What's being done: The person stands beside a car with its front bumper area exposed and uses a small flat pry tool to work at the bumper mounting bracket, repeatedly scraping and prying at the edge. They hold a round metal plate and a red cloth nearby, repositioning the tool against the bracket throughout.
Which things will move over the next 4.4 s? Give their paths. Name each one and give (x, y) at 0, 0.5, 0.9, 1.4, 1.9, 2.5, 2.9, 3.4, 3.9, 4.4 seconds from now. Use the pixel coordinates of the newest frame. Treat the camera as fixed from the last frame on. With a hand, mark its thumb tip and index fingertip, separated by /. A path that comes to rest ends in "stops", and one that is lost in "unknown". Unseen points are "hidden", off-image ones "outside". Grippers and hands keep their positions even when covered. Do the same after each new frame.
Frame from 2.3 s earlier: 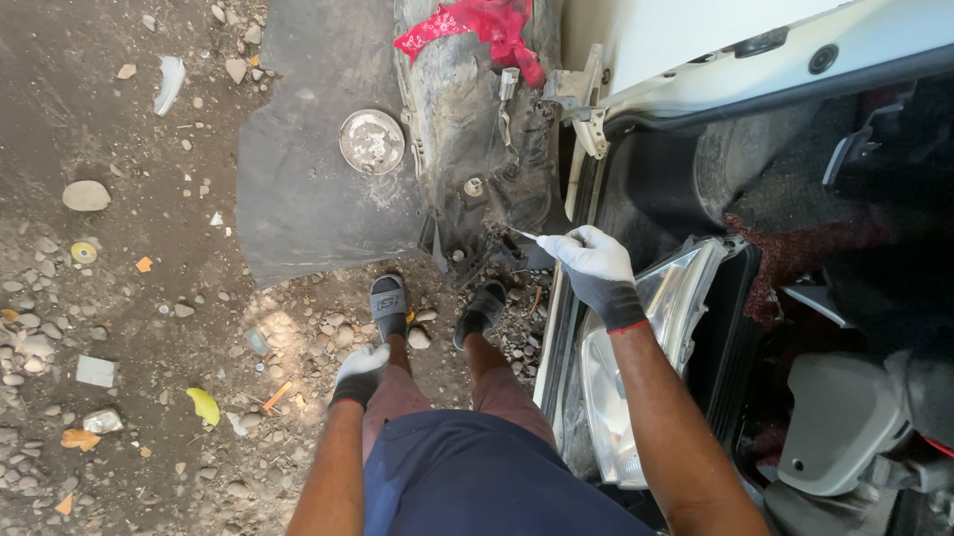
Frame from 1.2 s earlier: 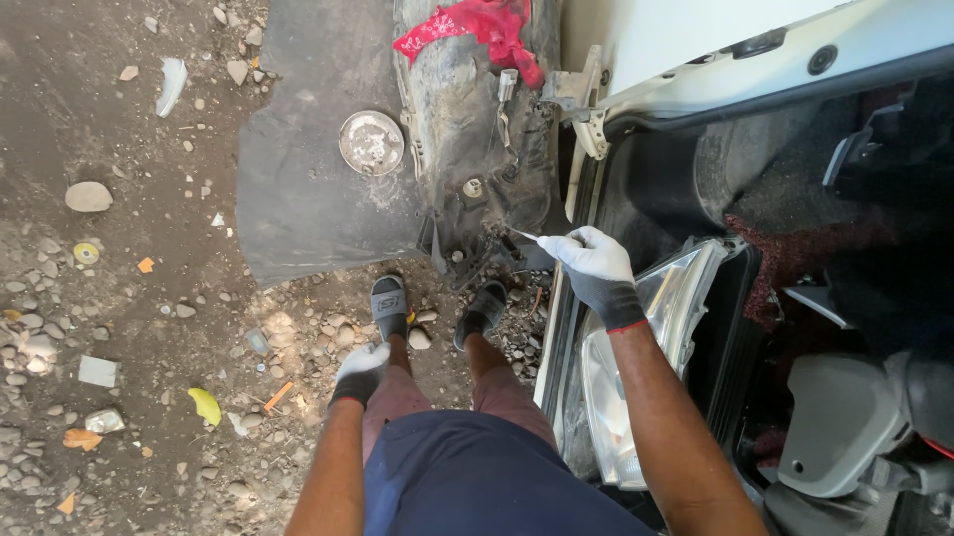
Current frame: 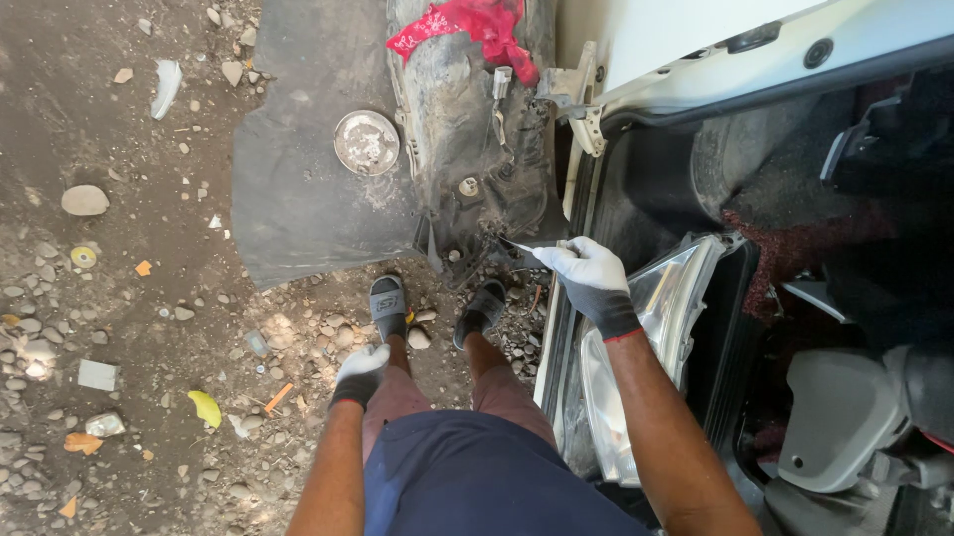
small white glue bottle with thin nozzle: (549, 253) (548, 253) (546, 253) (539, 265) (541, 264) (540, 266) (547, 258) (633, 278) (628, 272) (623, 260)
left hand: (388, 345)/(372, 346) (391, 345)/(381, 351) (391, 345)/(381, 349) (390, 343)/(379, 349) (389, 344)/(378, 348) (392, 346)/(381, 350) (390, 347)/(381, 352) (403, 324)/(390, 337) (511, 243)/(511, 254) (507, 252)/(505, 255)
right hand: (542, 252)/(552, 261) (540, 251)/(550, 262) (538, 251)/(552, 266) (528, 263)/(542, 277) (531, 262)/(541, 274) (531, 264)/(544, 277) (542, 257)/(548, 269) (638, 290)/(628, 269) (634, 284)/(623, 267) (630, 274)/(622, 258)

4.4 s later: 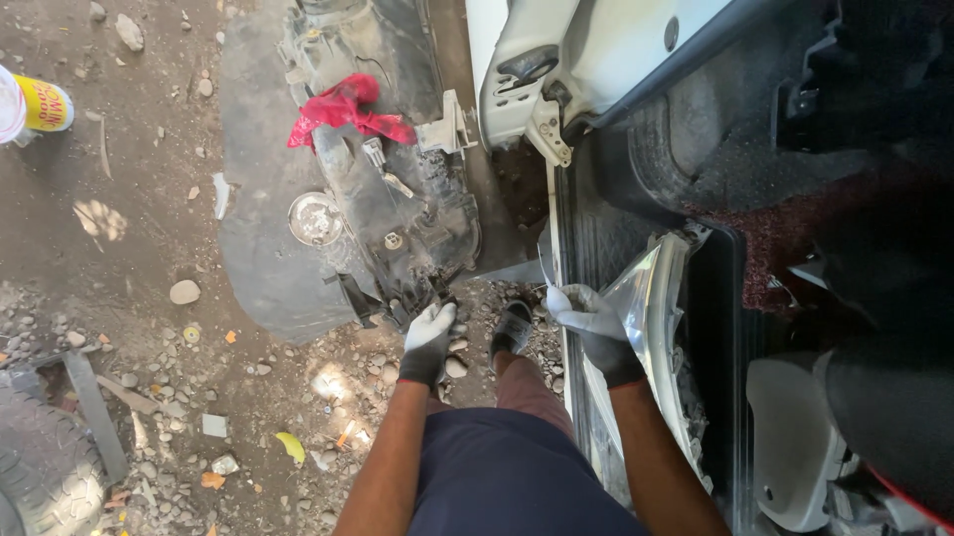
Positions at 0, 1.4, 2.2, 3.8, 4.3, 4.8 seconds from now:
small white glue bottle with thin nozzle: (556, 301) (351, 329) (439, 396) (640, 156) (600, 162) (600, 162)
red patterned cloth: (344, 110) (344, 110) (344, 110) (344, 110) (344, 110) (272, 144)
left hand: (450, 306)/(455, 306) (316, 300)/(325, 306) (324, 231)/(326, 250) (313, 373)/(318, 375) (290, 208)/(279, 183) (256, 157)/(266, 158)
right hand: (562, 315)/(558, 297) (456, 322)/(470, 302) (510, 396)/(511, 389) (640, 179)/(637, 173) (629, 234)/(632, 227) (458, 328)/(478, 317)

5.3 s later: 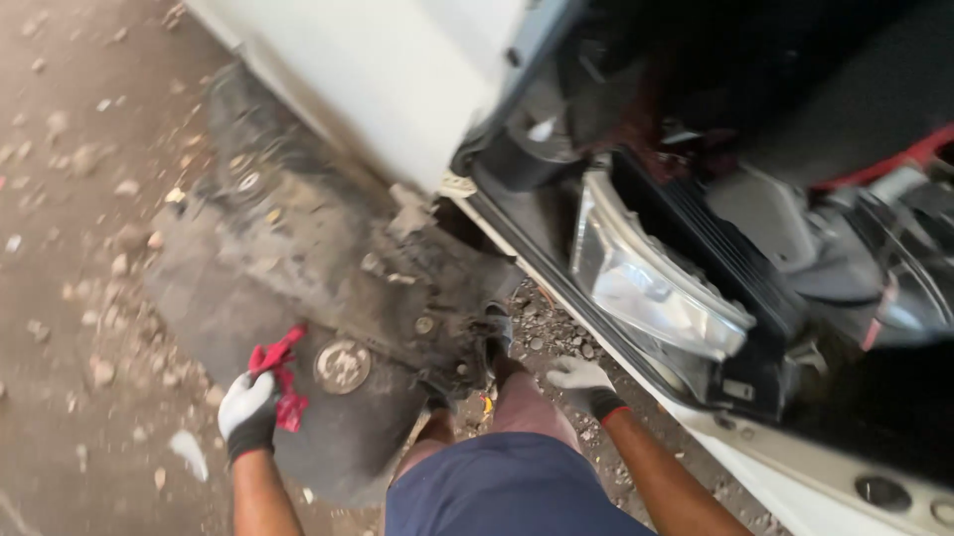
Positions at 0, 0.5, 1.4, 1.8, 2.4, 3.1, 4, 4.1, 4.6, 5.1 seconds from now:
thin metal rod tool: hidden hidden hidden hidden (466, 267) (489, 286) hidden hidden hidden hidden
left hand: (271, 373)/(271, 368) (265, 331)/(214, 324) (330, 264)/(249, 267) (322, 239)/(256, 229) (319, 217)/(240, 220) (313, 217)/(235, 238) (262, 338)/(251, 339) (280, 375)/(274, 377) (332, 385)/(318, 396) (324, 401)/(317, 403)
right hand: (549, 373)/(553, 361) (558, 462)/(563, 469) (722, 452)/(712, 434) unknown

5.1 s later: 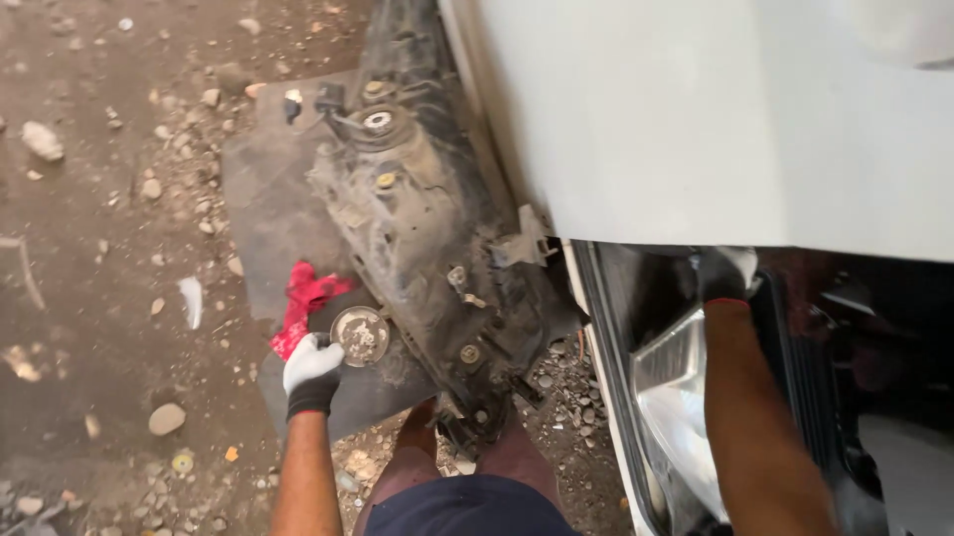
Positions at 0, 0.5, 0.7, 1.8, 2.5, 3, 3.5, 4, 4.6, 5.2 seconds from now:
small white glue bottle with thin nozzle: hidden hidden hidden (445, 232) (449, 234) (463, 241) (478, 265) (493, 280) (631, 320) hidden
round metal plate with powder: (359, 337) (344, 361) (348, 361) (349, 368) (345, 369) (343, 370) (345, 370) (346, 366) (338, 354) (339, 339)
left hand: (337, 347)/(329, 341) (326, 357)/(321, 355) (329, 357)/(325, 356) (331, 366)/(329, 358) (328, 366)/(327, 357) (326, 368)/(325, 358) (328, 366)/(326, 357) (327, 362)/(326, 352) (304, 360)/(303, 341) (292, 363)/(296, 340)
right hand: (691, 234)/(705, 220) (664, 260)/(677, 252) (589, 327)/(596, 313) (465, 224)/(474, 221) (467, 226)/(475, 225) (477, 232)/(490, 233) (489, 255)/(509, 261) (500, 269)/(520, 280) (601, 320)/(598, 309) (676, 214)/(684, 215)

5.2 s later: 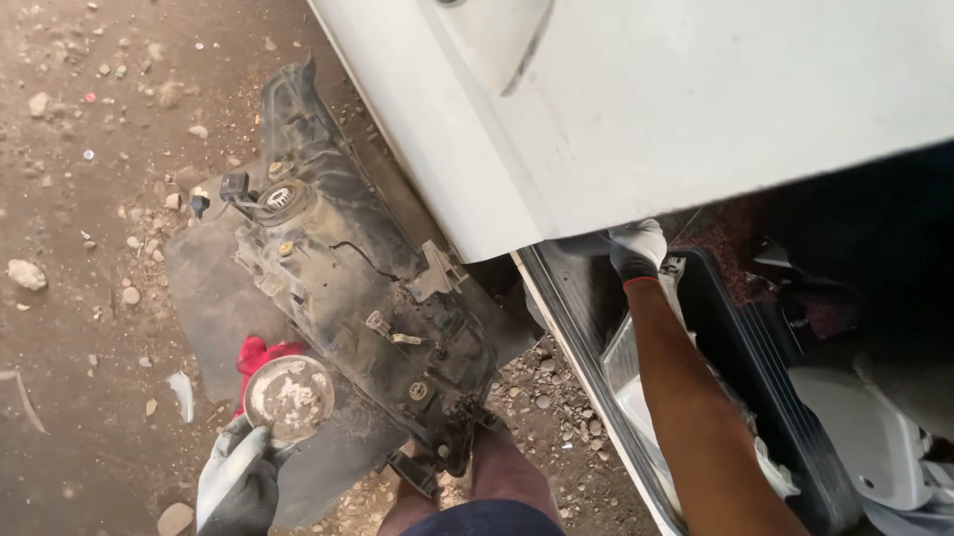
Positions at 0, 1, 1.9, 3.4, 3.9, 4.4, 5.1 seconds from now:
round metal plate with powder: (289, 398) (357, 390) (320, 392) (333, 386) (345, 333) (327, 350) (305, 378)
left hand: (258, 432)/(263, 409) (331, 399)/(337, 375) (240, 424)/(281, 392) (308, 379)/(321, 360) (312, 339)/(321, 324) (297, 358)/(303, 344) (272, 389)/(280, 371)
right hand: (613, 222)/(621, 222) (388, 411)/(360, 368) (369, 395)/(361, 376) (339, 414)/(346, 368) (344, 345)/(356, 336) (336, 252)/(347, 244) (328, 234)/(338, 228)

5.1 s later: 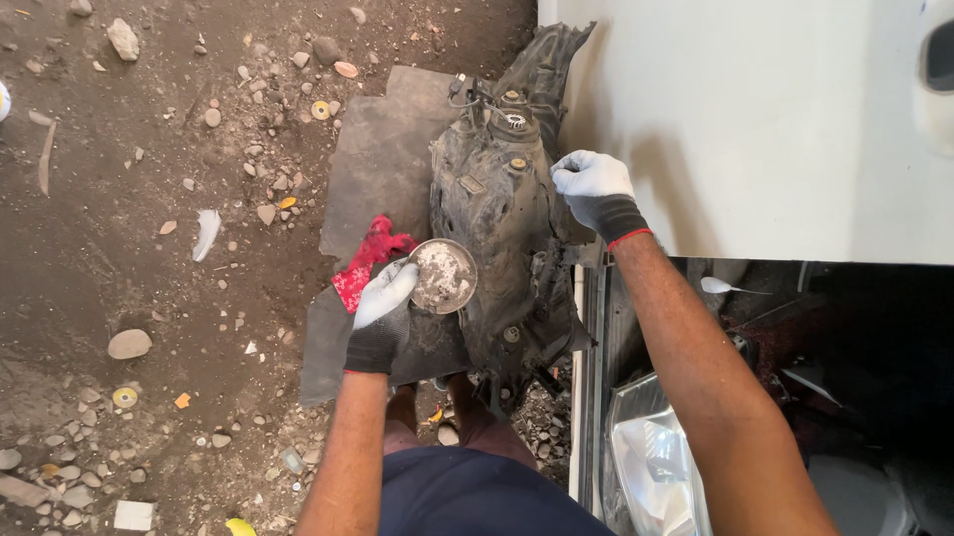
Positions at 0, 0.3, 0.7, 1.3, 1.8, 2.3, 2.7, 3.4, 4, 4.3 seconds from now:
right hand: (558, 174)/(558, 174) (558, 175)/(558, 177) (553, 204)/(557, 208) (557, 221)/(561, 223) (557, 192)/(552, 189) (546, 199)/(554, 195) (544, 206)/(556, 185) (534, 195)/(537, 179) (532, 224)/(536, 184) (542, 234)/(547, 193)

